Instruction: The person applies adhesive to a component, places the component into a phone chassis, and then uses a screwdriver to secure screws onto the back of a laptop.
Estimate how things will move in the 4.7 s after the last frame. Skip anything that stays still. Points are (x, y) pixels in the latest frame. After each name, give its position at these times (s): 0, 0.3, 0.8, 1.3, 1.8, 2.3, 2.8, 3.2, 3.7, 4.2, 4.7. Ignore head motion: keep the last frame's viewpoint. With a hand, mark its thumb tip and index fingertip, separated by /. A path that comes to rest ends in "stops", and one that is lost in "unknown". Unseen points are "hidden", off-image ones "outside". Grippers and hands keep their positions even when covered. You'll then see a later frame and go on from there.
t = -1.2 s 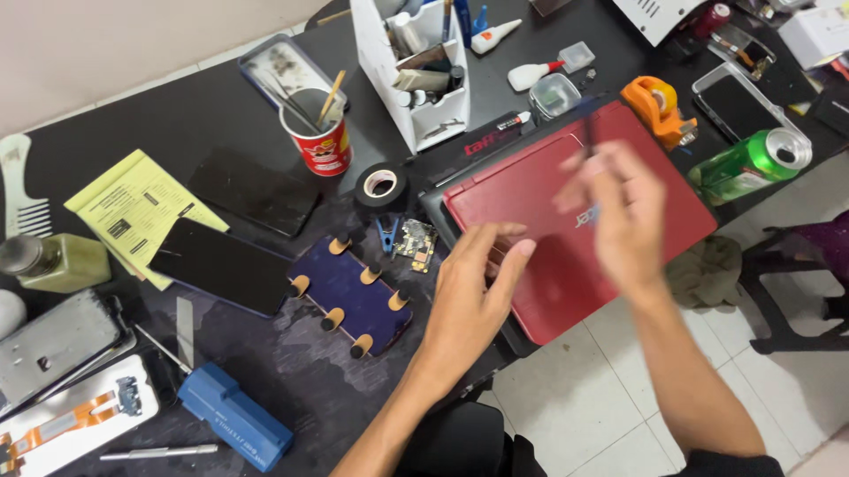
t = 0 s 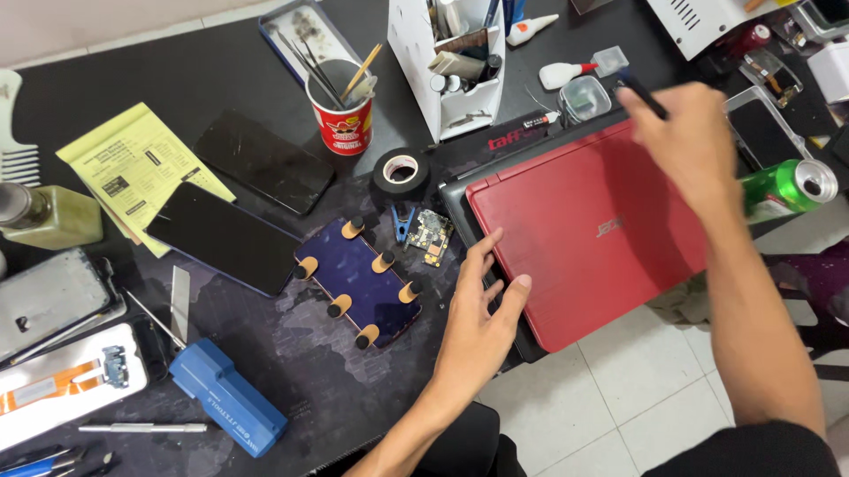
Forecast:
red Acer laptop with black underside: (600, 228) (601, 229) (604, 263) (512, 284) outside outside outside outside outside outside outside
black precision screwdriver with blue cap: (646, 99) (690, 173) (682, 193) (565, 298) (377, 467) outside outside outside outside outside outside
left hand: (526, 280)/(501, 229) (523, 276)/(497, 226) (501, 261)/(492, 232) (368, 325)/(390, 296) outside outside outside outside outside outside outside
right hand: (625, 99)/(638, 121) (661, 171)/(691, 166) (657, 200)/(686, 218) (578, 178)/(576, 174) (313, 360)/(292, 330) outside outside outside outside outside outside

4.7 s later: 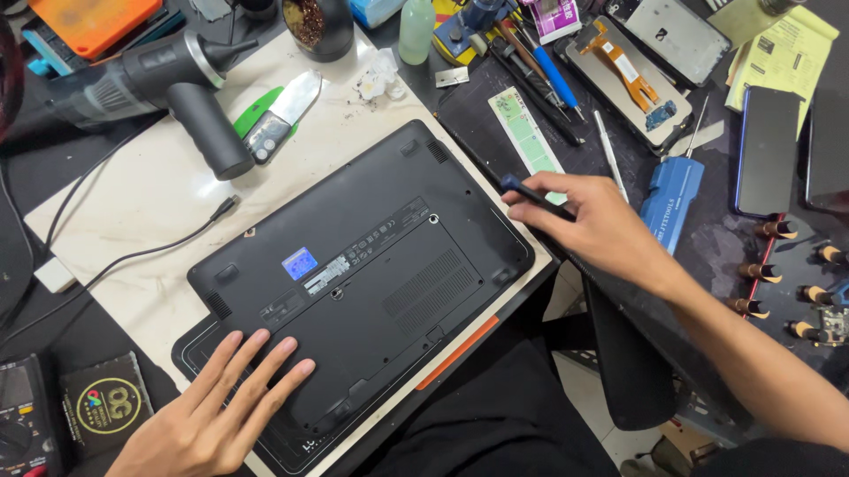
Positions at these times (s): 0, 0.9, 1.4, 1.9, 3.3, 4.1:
black precision screwdriver with blue cap: (541, 201) (583, 189) (592, 229) (606, 224) (434, 67) (435, 59)
left hand: (258, 404)/(301, 357) (391, 252)/(396, 216) (489, 214)/(504, 190) (469, 195)/(485, 174) (401, 100)/(449, 80) (438, 87)/(454, 54)
right hand: (517, 214)/(511, 200) (573, 207)/(639, 137) (579, 251)/(639, 203) (597, 240)/(677, 185) (421, 53)/outside (436, 38)/(468, 2)

